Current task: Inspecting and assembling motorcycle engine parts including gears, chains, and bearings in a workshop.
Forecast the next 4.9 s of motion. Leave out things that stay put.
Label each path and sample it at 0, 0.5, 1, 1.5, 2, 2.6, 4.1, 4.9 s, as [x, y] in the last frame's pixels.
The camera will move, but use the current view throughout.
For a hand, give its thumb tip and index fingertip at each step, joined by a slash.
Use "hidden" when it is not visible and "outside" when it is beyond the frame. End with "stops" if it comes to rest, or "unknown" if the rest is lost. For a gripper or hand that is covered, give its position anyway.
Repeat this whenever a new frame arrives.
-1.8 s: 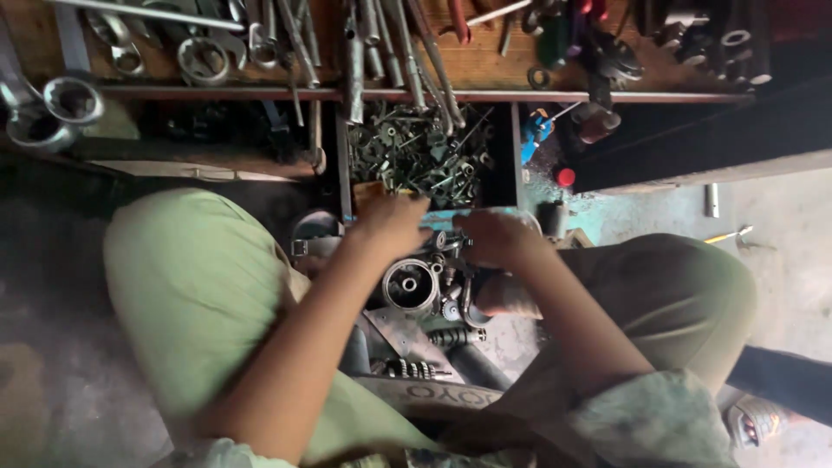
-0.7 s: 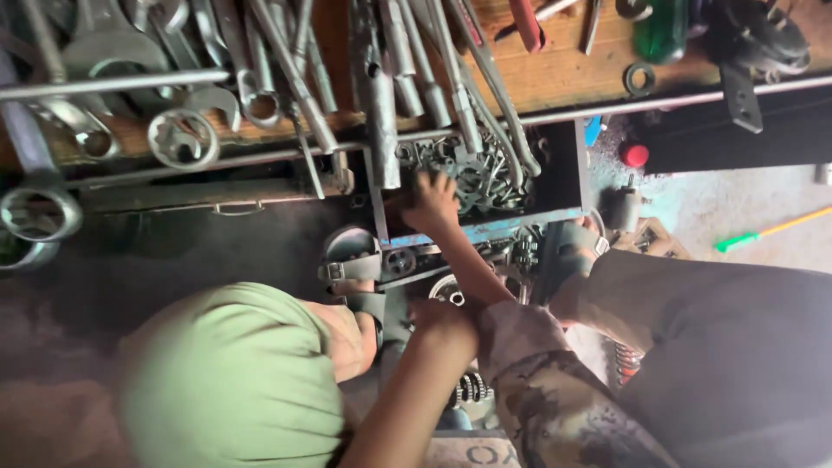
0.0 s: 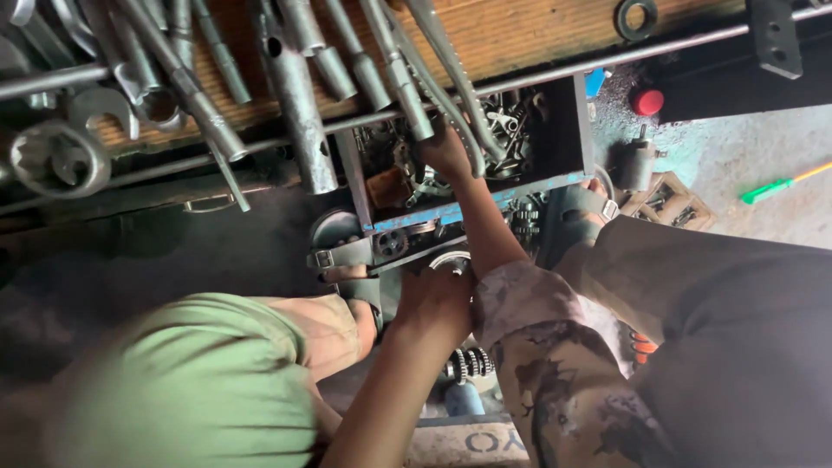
long thin steel rod: hidden hidden hidden hidden hidden hidden [422, 131] [405, 130]
left hand: [466, 304]/[467, 285] [461, 304]/[473, 288] [457, 298]/[452, 294] [464, 285]/[458, 251] [424, 274]/[413, 225] [391, 172]/[386, 159] [283, 112]/[294, 118] [284, 112]/[287, 138]
right hand: [418, 136]/[425, 123] [431, 142]/[436, 119] [431, 146]/[461, 125] [444, 193]/[454, 189] [469, 312]/[458, 289] [491, 261]/[490, 234] [712, 241]/[701, 185] [691, 219]/[694, 187]

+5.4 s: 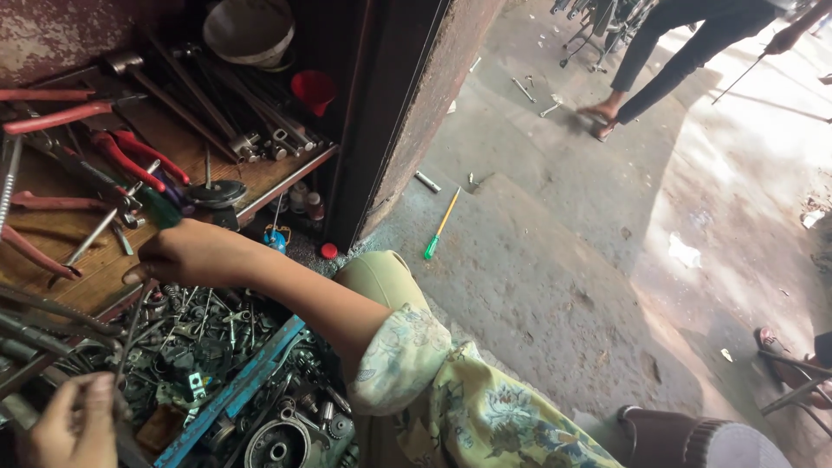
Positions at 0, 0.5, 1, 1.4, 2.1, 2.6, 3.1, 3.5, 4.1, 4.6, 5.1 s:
long thin steel rod: [130, 335] [117, 334] [135, 332] [178, 341] [172, 319] [129, 335] [112, 348] [96, 359] [81, 398] [119, 397] [156, 371]
left hand: [103, 383]/[110, 382] [91, 379]/[119, 380] [110, 374]/[118, 379] [137, 366]/[137, 373] [109, 352]/[119, 372] [114, 363]/[128, 372] [15, 384]/[81, 358] outside outside outside outside/[99, 324]
right hand: [133, 277]/[160, 274] [149, 276]/[137, 280] [162, 287]/[151, 287] [213, 340]/[235, 333] [150, 224]/[166, 258] [119, 249]/[113, 294] [108, 274]/[99, 309] [109, 318]/[125, 312] [107, 325]/[108, 316] [221, 119]/[231, 98] [240, 96]/[246, 101]

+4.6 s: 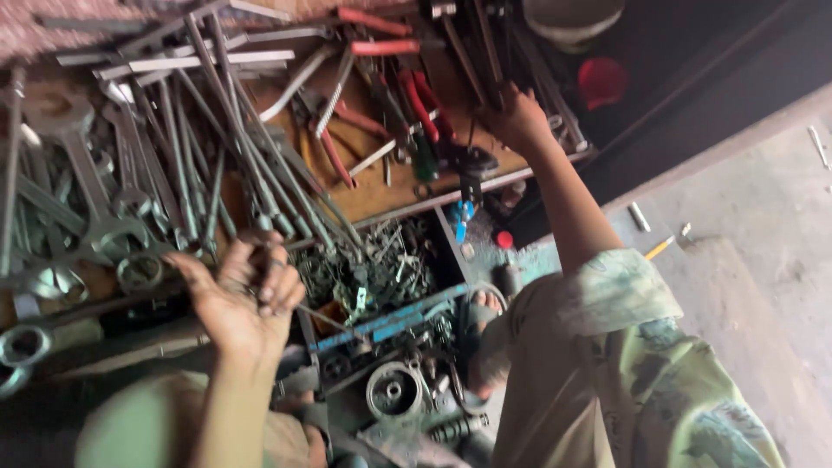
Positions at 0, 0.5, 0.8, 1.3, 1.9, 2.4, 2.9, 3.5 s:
long thin steel rod: [325, 320] [356, 314] [347, 328] [318, 350] [323, 335] [326, 326] [349, 318] [348, 321]
long thin steel rod: hidden hidden hidden hidden hidden hidden [342, 314] [374, 354]
left hand: [157, 257]/[269, 248] [244, 250]/[333, 250] [247, 245]/[335, 250] [222, 265]/[310, 269] [232, 255]/[312, 250] [294, 245]/[317, 246] [287, 243]/[307, 240] [266, 237]/[285, 231]
right hand: [480, 107]/[496, 90] [498, 89]/[498, 94] [509, 103]/[505, 95] [527, 133]/[524, 123] [506, 142]/[501, 135] [500, 108]/[510, 101] [327, 281]/[324, 263] [341, 330]/[345, 319]

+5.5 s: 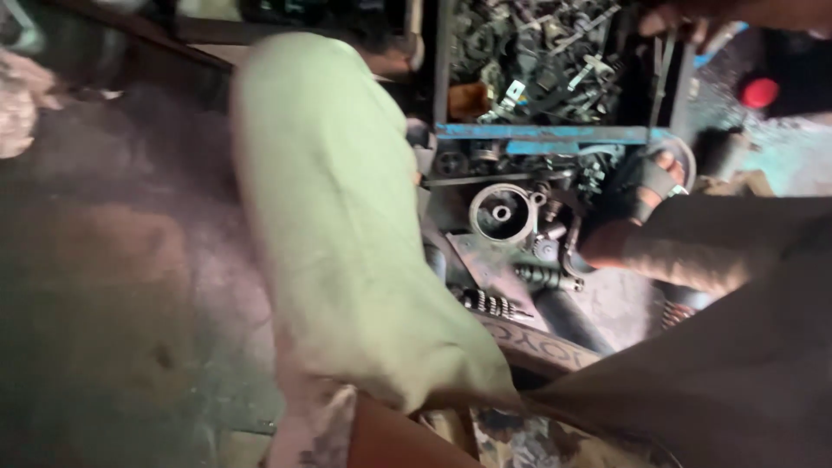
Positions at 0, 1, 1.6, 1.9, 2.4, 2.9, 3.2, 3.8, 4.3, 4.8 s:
long thin steel rod: [660, 78] hidden [515, 237] [516, 235] [522, 241] [520, 243] [531, 244] [525, 247] [553, 168] [493, 136]
long thin steel rod: [676, 85] hidden [520, 164] [523, 152] [517, 161] [498, 164] [494, 167] [505, 162] [545, 149] [484, 128]
left hand: [494, 231]/[502, 188] [558, 206]/[552, 200] [526, 195]/[531, 196] [525, 197]/[516, 174] [520, 195]/[523, 196] [516, 196]/[490, 178] [512, 206]/[500, 190] [523, 200]/[523, 191] [553, 179]/[558, 176] [503, 156]/[520, 150]
right hand: [774, 70]/[775, 47] [533, 194]/[530, 179] [535, 67]/[538, 40] [546, 106]/[536, 83] [556, 105]/[554, 83] [554, 116]/[558, 112] [589, 112]/[592, 110] [631, 88]/[625, 98] [651, 107]/[647, 109] [684, 102]/[691, 104]

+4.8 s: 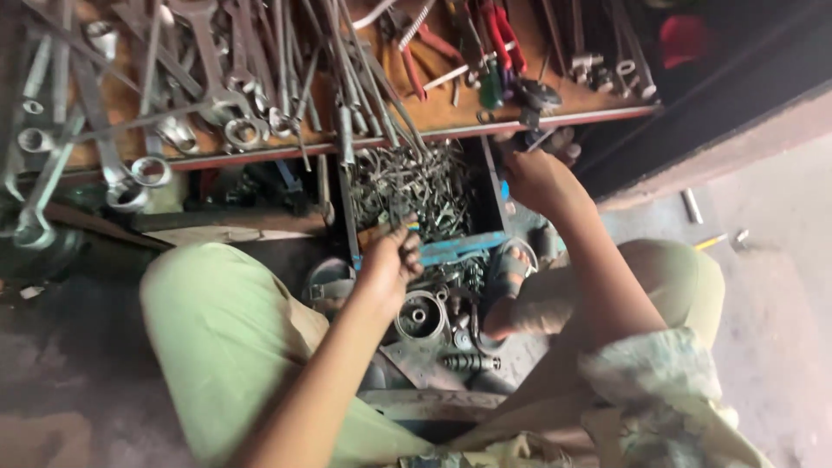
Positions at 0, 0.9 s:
long thin steel rod: [397, 214] [371, 204]
long thin steel rod: [389, 211] [362, 200]
left hand: [406, 226]/[417, 220] [382, 205]/[389, 201]
right hand: [505, 173]/[511, 174] [481, 175]/[486, 178]

